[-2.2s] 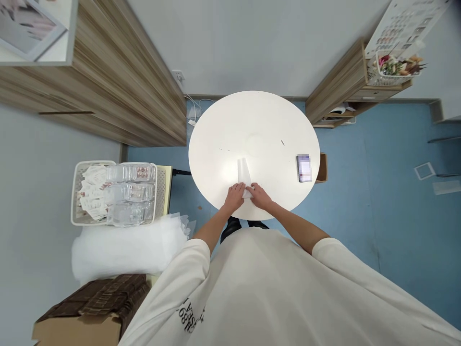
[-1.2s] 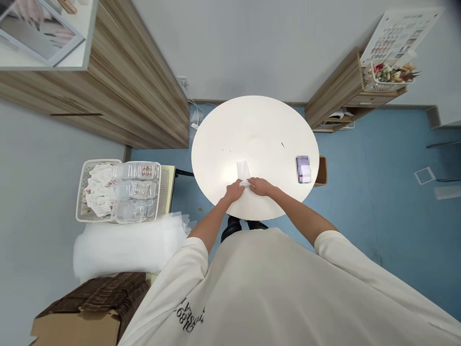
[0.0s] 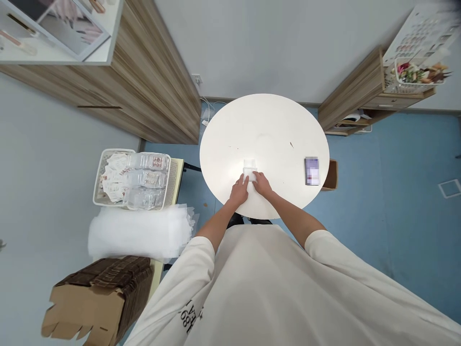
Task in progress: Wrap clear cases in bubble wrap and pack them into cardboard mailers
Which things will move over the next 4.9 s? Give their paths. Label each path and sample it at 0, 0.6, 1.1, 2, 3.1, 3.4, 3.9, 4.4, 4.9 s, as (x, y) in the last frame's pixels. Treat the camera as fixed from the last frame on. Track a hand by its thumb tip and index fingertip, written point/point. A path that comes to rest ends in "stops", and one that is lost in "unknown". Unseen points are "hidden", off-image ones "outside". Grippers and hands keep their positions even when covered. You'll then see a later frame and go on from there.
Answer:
bubble-wrapped clear case: (250, 172) (239, 165) (233, 159) stops
brown cardboard mailer: (84, 311) (84, 311) (84, 311) (84, 311) (105, 283) (108, 277) (103, 280) (82, 279) (179, 207)
left hand: (244, 191)/(248, 176) (230, 184)/(236, 169) (223, 178)/(229, 164) (234, 211)/(231, 197) (117, 327)/(108, 320) (111, 330)/(115, 320) outside/(98, 331) outside (144, 272)/(154, 254)
right hand: (254, 182)/(253, 173) (243, 174)/(242, 165) (236, 168)/(235, 159) (245, 202)/(242, 194) (130, 311)/(125, 307) (117, 323)/(113, 317) (102, 322)/(102, 316) outside (172, 249)/(162, 239)

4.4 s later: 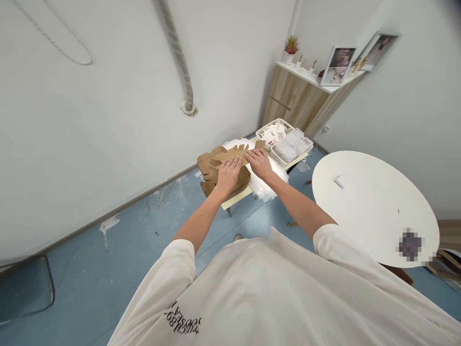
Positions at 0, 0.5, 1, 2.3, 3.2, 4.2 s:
brown cardboard mailer: (236, 156) (318, 168) (375, 208) (349, 208) stops
left hand: (236, 170)/(244, 158) (325, 170)/(329, 169) (386, 207)/(387, 211) (351, 212)/(351, 211) stops
right hand: (250, 160)/(242, 154) (342, 174)/(333, 167) (408, 223)/(398, 211) (363, 218)/(361, 218) (370, 206)/(371, 202) (370, 204)/(375, 203)

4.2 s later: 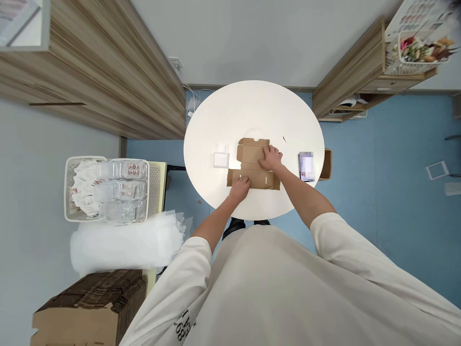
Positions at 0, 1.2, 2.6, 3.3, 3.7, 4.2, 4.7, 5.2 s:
left hand: (246, 187)/(250, 185) (246, 188)/(251, 185) (245, 180)/(241, 179) (240, 181)/(239, 182) (241, 182)/(239, 183) (245, 184)/(242, 175) (246, 189)/(244, 169) (244, 190)/(247, 171)
right hand: (259, 159)/(264, 149) (254, 188)/(256, 169) (254, 188)/(257, 166) unknown

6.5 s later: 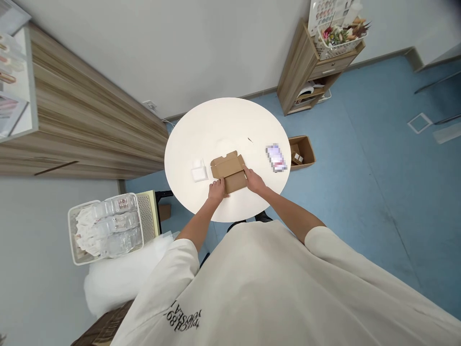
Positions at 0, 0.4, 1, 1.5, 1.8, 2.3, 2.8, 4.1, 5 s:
bubble-wrapped clear case: (199, 172) (199, 172) (199, 172) (199, 172) (199, 172) (199, 172) (199, 174) (235, 183) (232, 184)
left hand: (230, 197)/(225, 177) (229, 197)/(225, 176) (228, 197)/(225, 177) (228, 197)/(225, 177) (229, 197)/(226, 176) (229, 198)/(225, 178) (197, 176)/(193, 174) (230, 184)/(234, 177) (213, 169)/(218, 173)
right hand: (248, 180)/(244, 167) (243, 178)/(246, 180) (245, 177)/(248, 179) (247, 178)/(248, 180) (246, 180)/(248, 180) (242, 191)/(235, 174) (242, 190)/(236, 174) (241, 189)/(235, 169) (241, 163)/(241, 164)

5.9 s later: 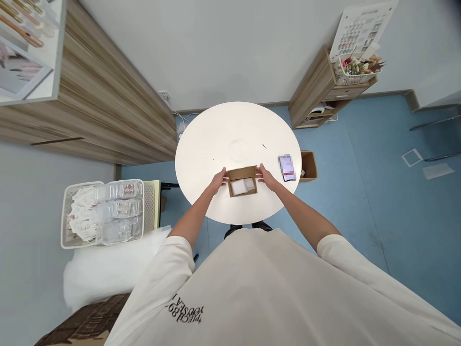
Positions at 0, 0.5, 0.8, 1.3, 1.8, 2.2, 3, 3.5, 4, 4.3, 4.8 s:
left hand: (227, 167)/(229, 175) (231, 179)/(231, 177) (231, 189)/(227, 181) (231, 196)/(233, 182) (230, 189)/(229, 177) (230, 180)/(227, 171) (227, 177)/(228, 175) stops
right hand: (261, 163)/(253, 169) (254, 173)/(251, 172) (254, 186)/(254, 176) (254, 188)/(255, 179) (250, 187)/(251, 173) (253, 180)/(253, 172) (254, 175)/(256, 177) (256, 175)/(257, 176) (255, 173)/(255, 176) (254, 175)/(256, 179) (254, 172)/(253, 166)

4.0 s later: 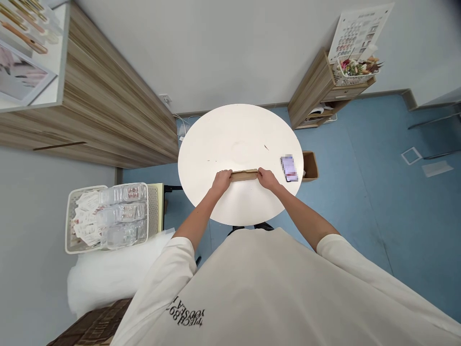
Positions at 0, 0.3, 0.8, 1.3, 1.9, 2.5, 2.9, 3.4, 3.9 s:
brown cardboard mailer: (244, 175) (244, 175) (244, 174) (244, 174) (243, 175) (241, 181) (242, 185) (269, 173) (329, 171)
left hand: (230, 179)/(233, 179) (230, 178)/(233, 177) (230, 179)/(233, 174) (230, 179)/(233, 176) (231, 179)/(233, 174) (231, 194)/(230, 185) (233, 194)/(235, 190) (257, 185)/(258, 177) (316, 180)/(317, 170)
right hand: (258, 174)/(258, 177) (257, 176)/(259, 180) (257, 174)/(256, 168) (260, 173)/(255, 170) (257, 173)/(252, 171) (255, 190)/(253, 183) (252, 193)/(251, 186) (279, 182)/(280, 174) (342, 179)/(341, 175)

